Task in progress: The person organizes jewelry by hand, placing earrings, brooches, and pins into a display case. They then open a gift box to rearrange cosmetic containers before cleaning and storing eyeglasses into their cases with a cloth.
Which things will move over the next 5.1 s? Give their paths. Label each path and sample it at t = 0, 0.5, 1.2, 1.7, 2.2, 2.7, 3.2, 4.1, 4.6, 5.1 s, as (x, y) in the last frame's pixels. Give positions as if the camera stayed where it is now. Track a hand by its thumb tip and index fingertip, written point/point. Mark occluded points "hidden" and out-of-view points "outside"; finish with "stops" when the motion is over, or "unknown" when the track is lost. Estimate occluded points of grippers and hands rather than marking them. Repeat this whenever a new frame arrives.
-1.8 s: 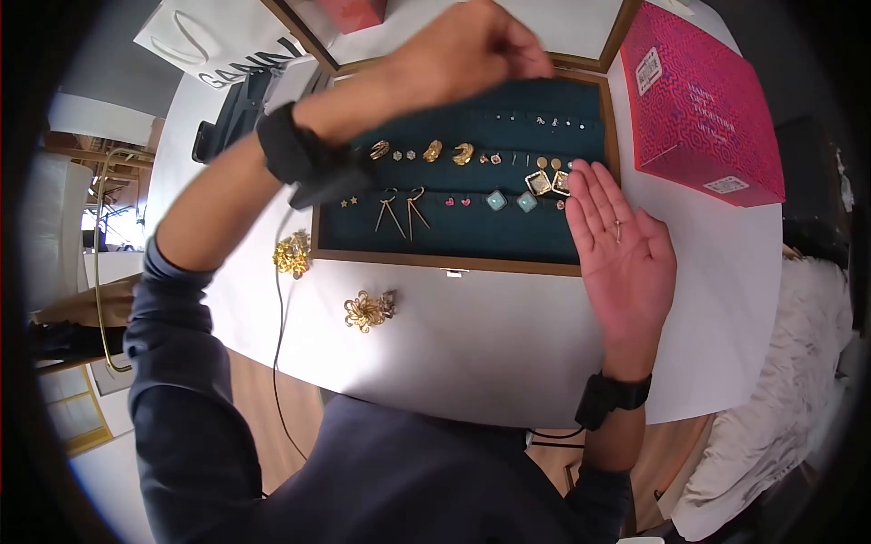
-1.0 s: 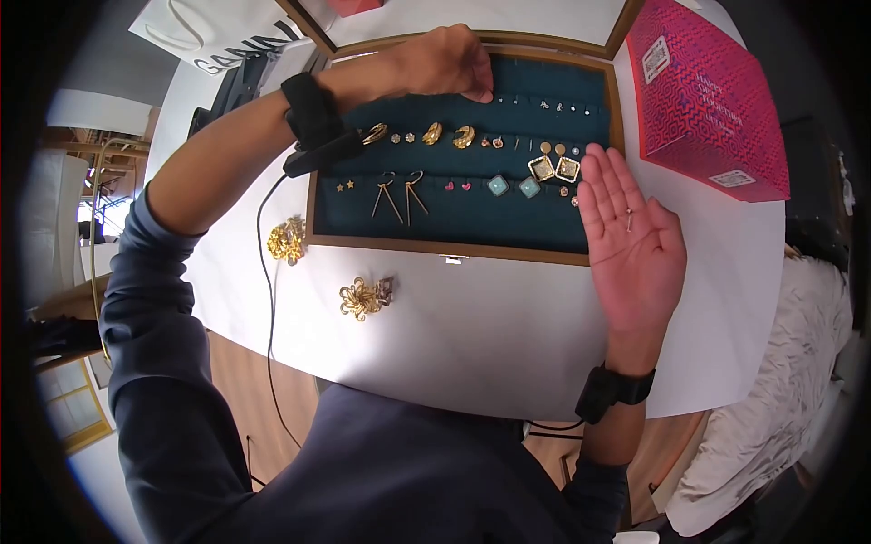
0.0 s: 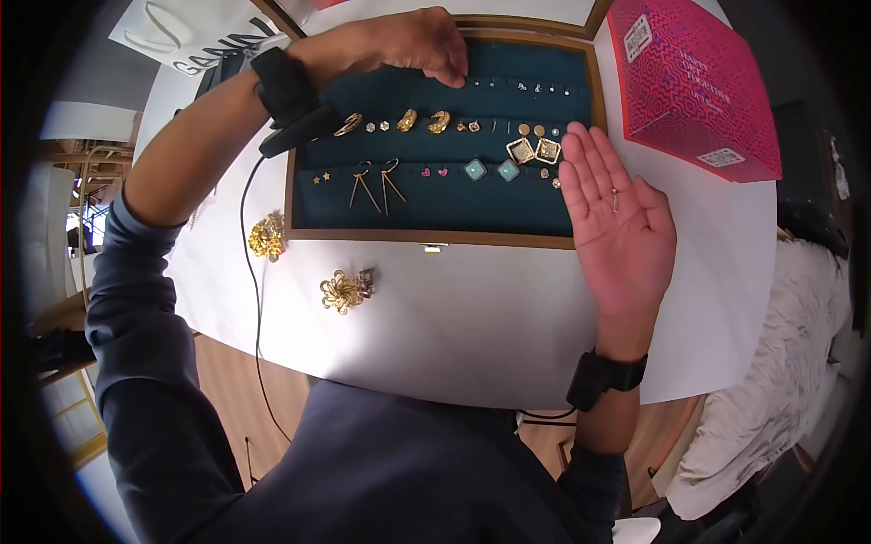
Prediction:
tiny silver stud earring: (614, 204) (615, 204) hidden hidden (606, 204) (546, 102) (489, 34) (448, 79) stops
crystal stud earring: (614, 190) (615, 191) hidden hidden (610, 189) (615, 189) (620, 188) (621, 187) (622, 186) (558, 172)
left hand: (458, 84)/(455, 74) (462, 90)/(454, 78) (452, 74)/(455, 71) (490, 73)/(485, 69) (575, 178)/(617, 180) (570, 200)/(607, 202) (480, 42)/(485, 40) (441, 76)/(462, 64) (504, 69)/(519, 62) (527, 221)/(537, 210)

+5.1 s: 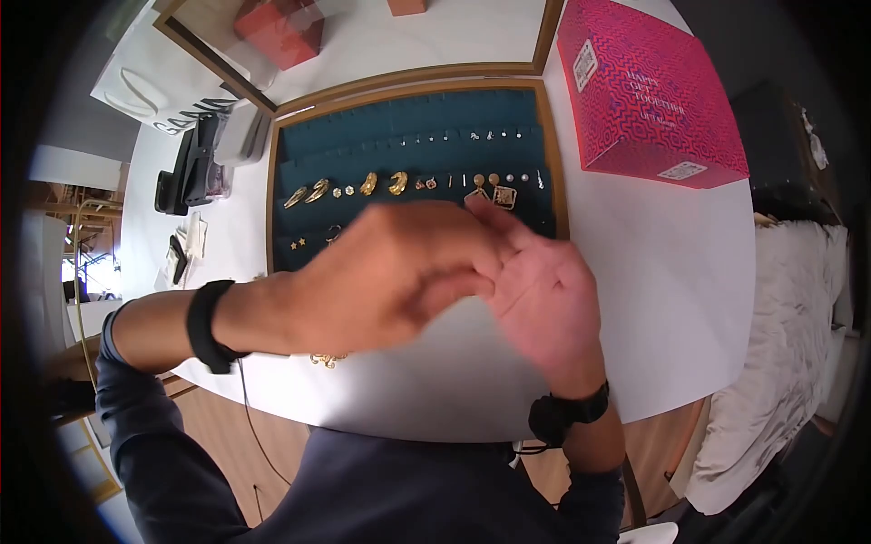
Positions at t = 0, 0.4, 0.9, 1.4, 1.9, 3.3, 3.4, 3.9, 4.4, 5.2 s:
crystal stud earring: (500, 229) (426, 232) (435, 257) (457, 296) (468, 289) (592, 200) stops
left hand: (473, 279)/(480, 269) (414, 229)/(441, 214) (423, 262)/(431, 243) (445, 300)/(447, 282) (439, 202)/(444, 212) (496, 118)/(491, 118) (497, 126)/(493, 123) (501, 125)/(499, 120) (482, 120)/(488, 116) (503, 109)/(484, 123)

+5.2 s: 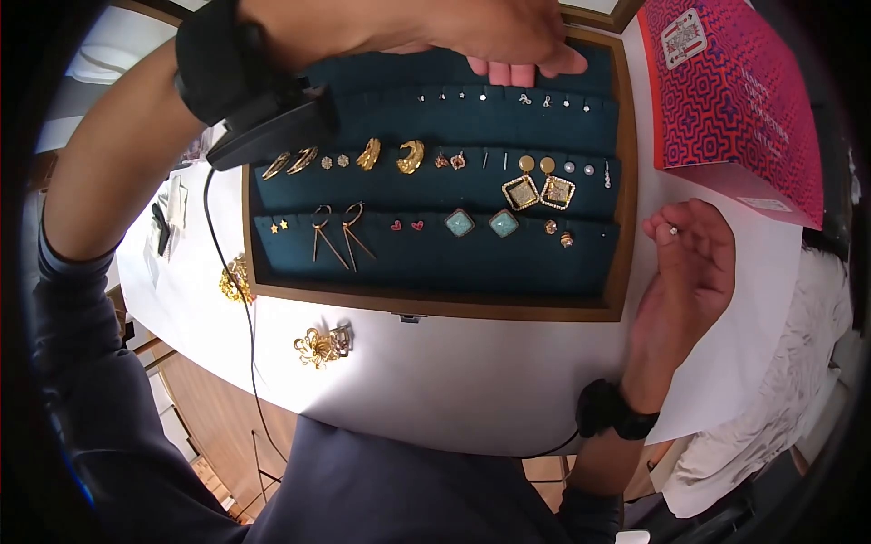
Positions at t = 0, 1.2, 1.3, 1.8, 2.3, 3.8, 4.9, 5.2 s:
left hand: (583, 72)/(547, 84) (607, 84)/(572, 84) (628, 83)/(593, 92) (630, 95)/(615, 91) (598, 67)/(535, 63) (591, 81)/(533, 78) (592, 75)/(522, 75) (587, 88)/(512, 69)

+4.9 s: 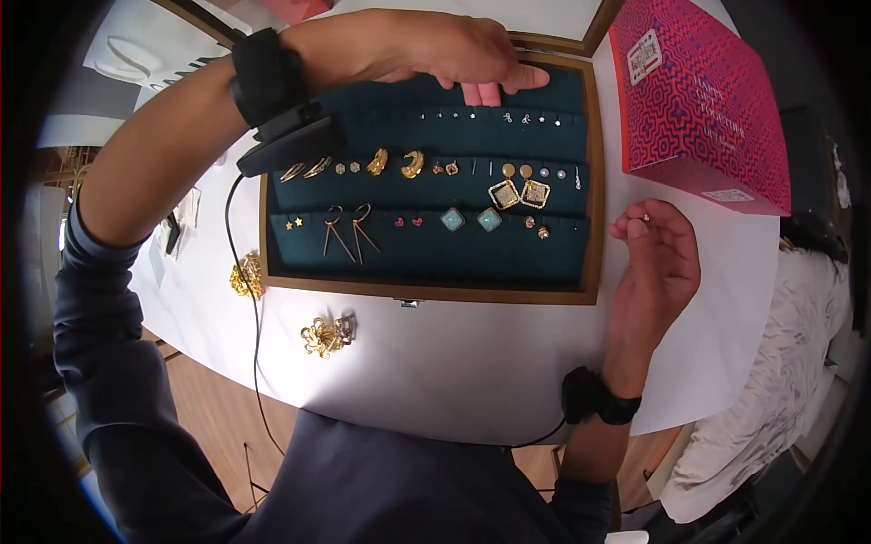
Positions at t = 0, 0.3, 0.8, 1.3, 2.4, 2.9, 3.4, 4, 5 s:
crystal stud earring: (646, 216) (647, 217) (645, 217) (635, 223) (642, 216) (640, 220) (642, 219) (648, 216) (630, 228)
left hand: (558, 95)/(505, 97) (554, 106)/(497, 92) (507, 90)/(458, 106) (469, 73)/(428, 103) (462, 114)/(449, 104) (431, 119)/(427, 107) (426, 115)/(426, 105) (416, 108)/(426, 115) (606, 227)/(637, 216)
right hand: (638, 223)/(645, 200) (638, 223)/(645, 201) (637, 223)/(644, 200) (623, 225)/(641, 201) (631, 220)/(643, 202) (627, 223)/(636, 205) (631, 222)/(641, 209) (640, 220)/(648, 201) (619, 230)/(655, 178)

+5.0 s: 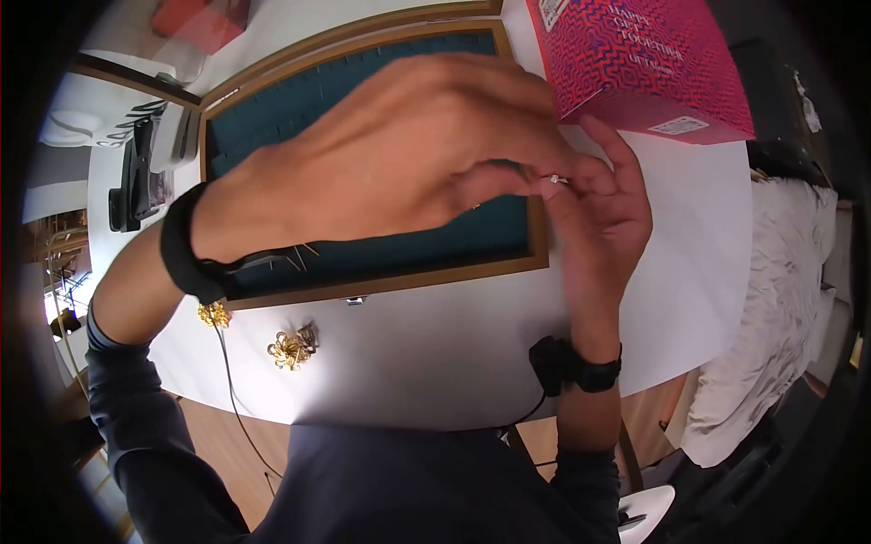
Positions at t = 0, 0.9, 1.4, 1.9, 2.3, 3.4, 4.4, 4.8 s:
crystal stud earring: (557, 180) (490, 81) stops
left hand: (520, 184)/(553, 163) (480, 74)/(486, 79) (485, 75)/(491, 83) (471, 68)/(489, 72) (490, 75)/(505, 71) (440, 42)/(415, 75) (142, 249)/(146, 238) (238, 362)/(238, 354)
right hand: (549, 185)/(582, 121) (556, 174)/(590, 124) (559, 174)/(592, 124) (561, 173)/(592, 124) (559, 174)/(592, 124) (585, 166)/(589, 136) (600, 175)/(582, 153) (311, 373)/(280, 357)

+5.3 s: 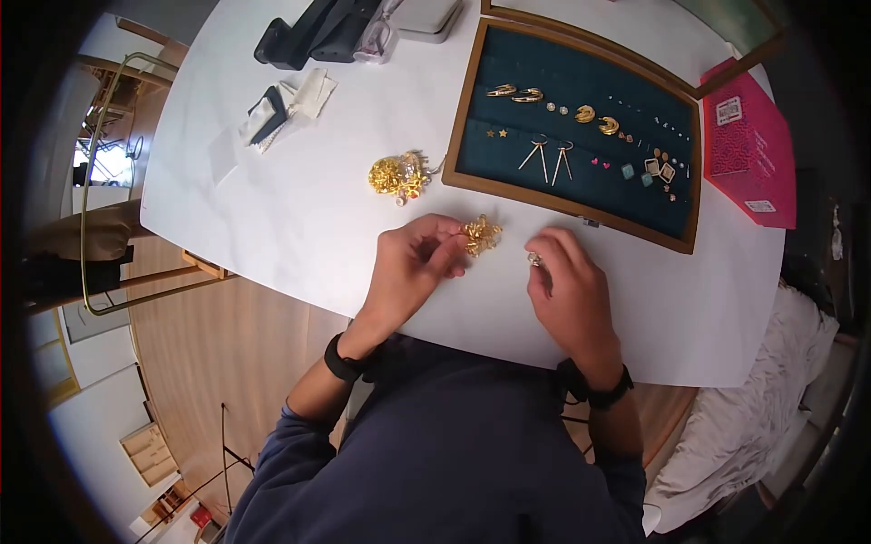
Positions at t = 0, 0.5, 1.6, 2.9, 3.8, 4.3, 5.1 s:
gold openwork flower brooch: (480, 235) (501, 266) (482, 262) stops
small pinkish jeweled brooch: (535, 258) hidden (549, 248) stops
yellow-gold cluster brooch: (389, 174) (389, 174) (501, 24) (502, 46) (493, 42) (493, 42) (501, 48)
orange, green and gold brooch: (408, 186) (408, 186) (408, 186) (408, 186) (407, 181) (478, 81) (532, 52)
left hand: (463, 242)/(464, 239) (460, 277)/(475, 263) (504, 41)/(501, 13) (482, 41)/(489, 19) (393, 197)/(397, 180) (450, 84)/(467, 91) (495, 53)/(505, 38)
right hand: (539, 269)/(533, 247) (518, 267)/(504, 244) (515, 22)/(510, 26) (512, 260)/(503, 232) (501, 217)/(490, 210) (495, 77)/(482, 70) (539, 46)/(537, 45)

